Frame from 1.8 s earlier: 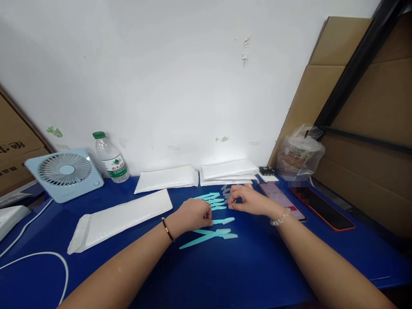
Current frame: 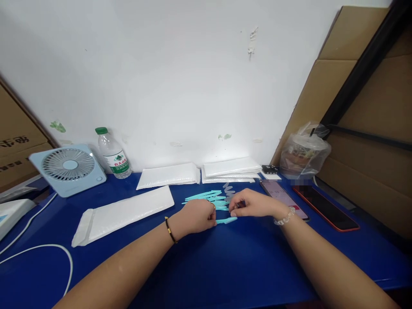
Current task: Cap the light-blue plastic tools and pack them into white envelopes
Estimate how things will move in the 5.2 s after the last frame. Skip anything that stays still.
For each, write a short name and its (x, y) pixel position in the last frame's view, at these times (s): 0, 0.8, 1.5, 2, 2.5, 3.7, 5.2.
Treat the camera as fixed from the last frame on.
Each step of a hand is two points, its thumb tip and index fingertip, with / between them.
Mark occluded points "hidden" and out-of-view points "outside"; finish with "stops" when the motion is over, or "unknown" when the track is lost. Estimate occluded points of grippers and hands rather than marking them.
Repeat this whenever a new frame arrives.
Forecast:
light-blue plastic tool: (219, 221) (208, 183) (215, 191) (221, 222) (213, 223) stops
light-blue plastic tool: (218, 208) (218, 208) (218, 208) (218, 208) (215, 209) (219, 213) (213, 219)
left hand: (214, 224)/(213, 224) (209, 185)/(210, 194) (215, 193)/(211, 202) (220, 226)/(219, 223) (205, 209)/(203, 210) (213, 214)/(211, 212) (207, 212)/(208, 212)
right hand: (232, 216)/(231, 215) (239, 181)/(236, 180) (228, 189)/(227, 188) (238, 205)/(235, 201) (236, 203)/(234, 204) (234, 200)/(232, 201) (232, 208)/(234, 210)

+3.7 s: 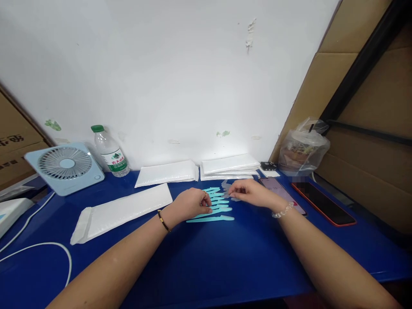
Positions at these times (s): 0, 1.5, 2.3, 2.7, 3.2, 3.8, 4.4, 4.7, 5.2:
light-blue plastic tool: (216, 210) (210, 217) stops
left hand: (211, 211)/(209, 209) (205, 209)/(206, 209) (205, 205)/(204, 205) (209, 208)/(207, 208) (204, 201)/(203, 202) (205, 203)/(202, 203) (204, 203)/(202, 203) (208, 204)/(205, 206) (205, 194)/(206, 190)
right hand: (232, 197)/(230, 198) (230, 205)/(232, 207) (232, 198)/(231, 198) (227, 205)/(227, 204) (230, 195)/(231, 198) (229, 200)/(230, 201) (229, 201)/(230, 202) (225, 203)/(227, 203) (234, 189)/(232, 189)

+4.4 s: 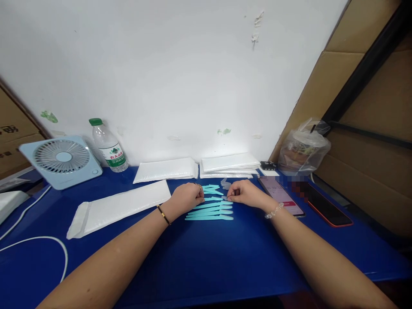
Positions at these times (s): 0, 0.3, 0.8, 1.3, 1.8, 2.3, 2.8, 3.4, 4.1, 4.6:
light-blue plastic tool: hidden hidden (208, 190) (209, 192) (210, 192) (214, 197) (209, 201) stops
light-blue plastic tool: hidden hidden hidden hidden hidden hidden (207, 191) (210, 194) (214, 196) (208, 198)
left hand: (203, 200)/(201, 200) (207, 202)/(204, 203) (204, 192)/(205, 188) (202, 193)/(200, 193) (202, 193)/(200, 193) (207, 198)/(204, 198) (202, 192)/(199, 193) (206, 195)/(203, 196) (209, 195)/(206, 195) (201, 189)/(200, 191)
right hand: (228, 199)/(229, 200) (225, 201)/(226, 201) (233, 187)/(231, 187) (233, 193)/(232, 192) (227, 192)/(226, 193) (226, 195)/(225, 197) (228, 189)/(227, 190) (223, 195)/(226, 196) (222, 193)/(221, 195) (227, 187)/(225, 188)

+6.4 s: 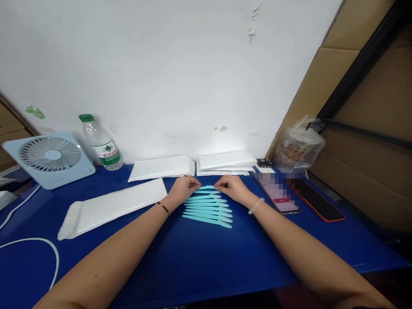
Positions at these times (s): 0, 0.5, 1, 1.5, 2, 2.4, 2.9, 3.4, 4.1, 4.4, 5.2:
white padded envelope: (114, 207) (114, 207) (114, 207) (114, 207) (114, 207) (119, 206) (138, 175) (191, 205) (209, 190) (216, 185) (215, 178)
bunch of light-blue plastic tools: hidden hidden (213, 224) (224, 238) (244, 212) (255, 210) (251, 203) (245, 196) (294, 170) (289, 156) (269, 143)
left hand: (198, 187)/(201, 187) (199, 188)/(202, 188) (209, 230)/(210, 217) (207, 238)/(211, 231) (248, 235)/(248, 205) (143, 197)/(135, 174) (134, 168)/(138, 163) (165, 202)/(120, 173) (204, 202)/(207, 178) (216, 201)/(210, 171) (216, 197)/(204, 168)
right hand: (218, 188)/(215, 188) (214, 188)/(211, 188) (218, 240)/(209, 218) (233, 259)/(225, 218) (222, 215)/(221, 218) (237, 208)/(234, 201) (233, 201)/(229, 197) (227, 195)/(238, 199) (300, 150)/(283, 161) (289, 134)/(264, 151) (260, 123)/(242, 139)

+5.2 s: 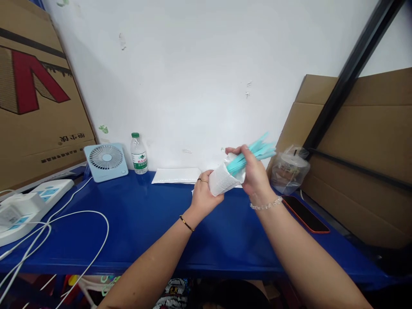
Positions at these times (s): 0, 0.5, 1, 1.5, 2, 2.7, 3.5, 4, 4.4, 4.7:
white padded envelope: (221, 179) (214, 184) (222, 200) (229, 172) stops
white padded envelope: (176, 174) (176, 174) (176, 174) (176, 174) (176, 174) (190, 186) (182, 178) (160, 166) (138, 198) (144, 195)
bunch of light-blue plastic tools: hidden hidden hidden hidden hidden hidden (218, 202) (207, 202) (215, 200) (215, 200)
left hand: (221, 193)/(214, 172) (221, 189)/(216, 173) (220, 192)/(225, 193) (180, 181)/(181, 181) (177, 180)/(178, 180) (179, 176)/(180, 177) (179, 157)/(174, 156) (172, 152)/(163, 141) (183, 188)/(181, 178) (203, 193)/(202, 188)
right hand: (244, 145)/(236, 153) (228, 151)/(226, 140) (233, 182)/(243, 182) (246, 161)/(249, 166) (194, 180)/(192, 177) (216, 197)/(210, 193) (219, 210)/(215, 197) (219, 211)/(215, 197) (226, 192)/(225, 194) (215, 196)/(217, 196)

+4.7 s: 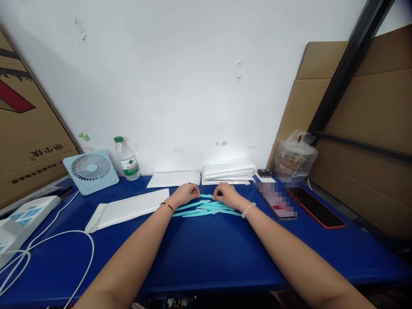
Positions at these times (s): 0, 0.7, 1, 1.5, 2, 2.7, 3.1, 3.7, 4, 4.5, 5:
left hand: (199, 196)/(197, 191) (194, 207)/(192, 202) (200, 196)/(198, 194) (205, 193)/(205, 193) (204, 192)/(204, 193) (209, 197)/(207, 197) (198, 192)/(198, 193) (209, 198)/(207, 200) (200, 195)/(202, 190) (204, 196)/(203, 199) (205, 197)/(203, 198)
right hand: (213, 197)/(215, 197) (220, 190)/(220, 192) (217, 192)/(219, 195) (231, 200)/(232, 198) (223, 193)/(224, 194) (229, 202)/(230, 202) (227, 193)/(229, 193) (225, 200)/(227, 199) (228, 197)/(230, 197) (224, 198)/(226, 199) (235, 215)/(236, 211)

